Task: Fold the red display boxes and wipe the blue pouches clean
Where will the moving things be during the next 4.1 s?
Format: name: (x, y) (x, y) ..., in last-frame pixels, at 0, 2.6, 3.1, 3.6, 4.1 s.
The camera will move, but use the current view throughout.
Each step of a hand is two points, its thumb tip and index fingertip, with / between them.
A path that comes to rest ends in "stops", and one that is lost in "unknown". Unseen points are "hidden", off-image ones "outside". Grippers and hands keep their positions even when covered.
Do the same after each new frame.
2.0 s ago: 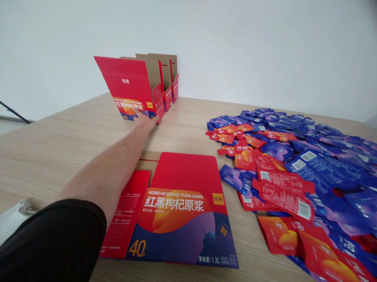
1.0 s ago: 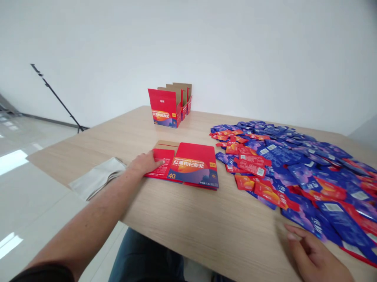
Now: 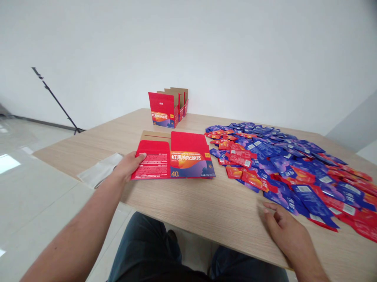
red display box: (174, 158) (225, 191) (212, 178) (220, 202) (219, 201)
right hand: (265, 209)/(263, 207) (266, 197)/(264, 182) (258, 188)/(253, 172) (273, 184)/(264, 178) (275, 187)/(272, 193)

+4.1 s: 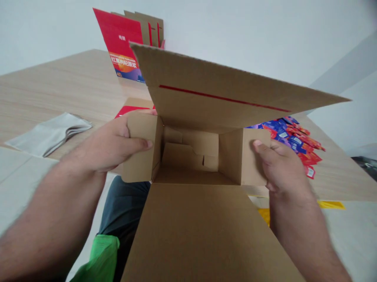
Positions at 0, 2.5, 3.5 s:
left hand: (155, 143)/(159, 123) (169, 133)/(172, 127) (169, 132)/(170, 128)
right hand: (251, 139)/(246, 145) (202, 166)/(191, 160) (189, 160)/(177, 158)

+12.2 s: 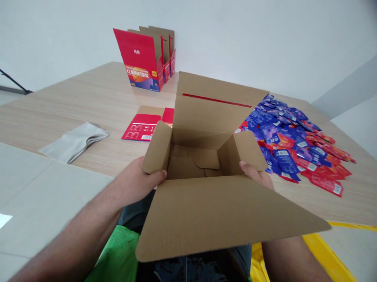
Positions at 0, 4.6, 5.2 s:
red display box: (200, 163) (130, 75) (130, 75)
left hand: (165, 171)/(160, 175) (156, 106)/(152, 97) (146, 128)/(133, 120)

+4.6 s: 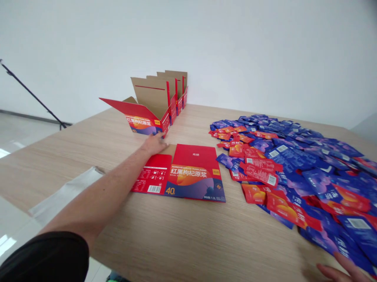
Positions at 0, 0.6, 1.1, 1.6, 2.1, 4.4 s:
red display box: (183, 174) (183, 174) (183, 174) (186, 192) (208, 226) outside
left hand: (169, 144)/(165, 134) (156, 175)/(142, 163) (152, 178)/(141, 168) (142, 191)/(138, 179) (139, 220)/(139, 194) outside

